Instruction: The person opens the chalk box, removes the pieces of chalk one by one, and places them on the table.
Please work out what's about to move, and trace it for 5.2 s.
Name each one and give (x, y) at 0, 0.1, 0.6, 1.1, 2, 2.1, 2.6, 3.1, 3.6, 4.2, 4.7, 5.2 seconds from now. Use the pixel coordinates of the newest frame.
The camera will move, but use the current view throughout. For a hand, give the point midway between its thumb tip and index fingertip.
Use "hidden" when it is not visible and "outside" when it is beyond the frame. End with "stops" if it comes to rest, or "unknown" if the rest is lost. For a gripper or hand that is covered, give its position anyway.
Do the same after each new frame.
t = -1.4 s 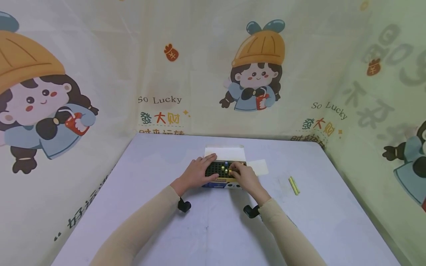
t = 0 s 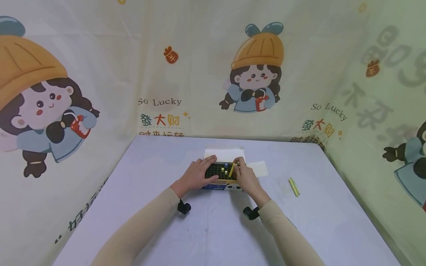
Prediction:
yellow chalk stick: (232, 170) (232, 170) (234, 169) (239, 169) (255, 168) (257, 169) (263, 171) (269, 173) (278, 176) (282, 182) (285, 180) hidden
right hand: (233, 166) (233, 166) (236, 161) (241, 160) (259, 158) (260, 159) (266, 162) (272, 163) (281, 167) (284, 175) (287, 176) (289, 178)

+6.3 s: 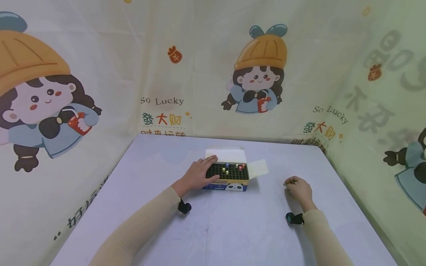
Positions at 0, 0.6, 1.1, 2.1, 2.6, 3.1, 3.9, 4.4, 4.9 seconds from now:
right hand: (290, 188) (290, 184) (288, 178) (253, 156) (244, 166) stops

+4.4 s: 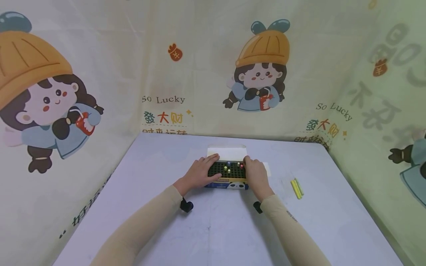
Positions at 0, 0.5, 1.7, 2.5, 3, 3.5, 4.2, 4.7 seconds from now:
orange chalk stick: hidden hidden hidden (246, 159) (253, 158) (265, 163) (280, 177) (283, 178)
right hand: (245, 165) (244, 165) (244, 160) (247, 154) (252, 153) (262, 158) (278, 173) (281, 179)

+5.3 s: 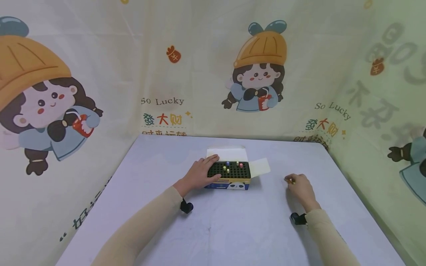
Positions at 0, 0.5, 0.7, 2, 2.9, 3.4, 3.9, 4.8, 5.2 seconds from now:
right hand: (290, 183) (291, 185) (291, 185) (251, 162) (241, 169) (241, 168) (241, 165) (244, 155) (247, 155)

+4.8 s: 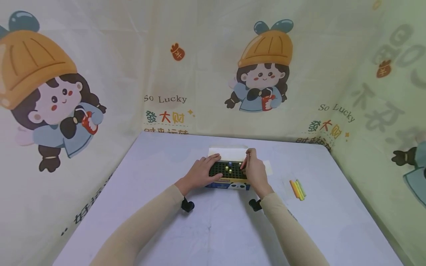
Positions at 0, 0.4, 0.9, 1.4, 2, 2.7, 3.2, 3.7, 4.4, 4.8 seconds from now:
pink chalk stick: (244, 163) (248, 165) (258, 167) (276, 170) (286, 181) (291, 185) (293, 186) (294, 189) (296, 194) (296, 194)
right hand: (246, 155) (249, 155) (259, 157) (273, 164) (289, 182) (292, 188) (295, 188) (294, 186) (257, 156) (239, 168)

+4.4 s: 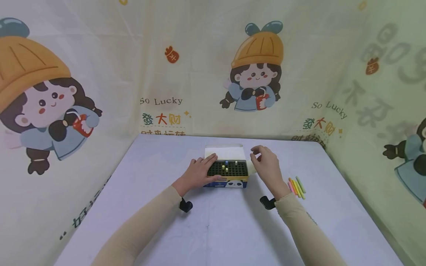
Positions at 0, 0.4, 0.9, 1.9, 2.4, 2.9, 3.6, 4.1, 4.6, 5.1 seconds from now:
dark gray chalk stick: hidden hidden hidden hidden (233, 163) (235, 161) (236, 161) (237, 159) (238, 160) (247, 165)
right hand: (252, 154) (235, 166) (232, 166) (232, 166) (232, 164) (233, 162) (235, 159) (239, 153) (238, 151) (246, 154)

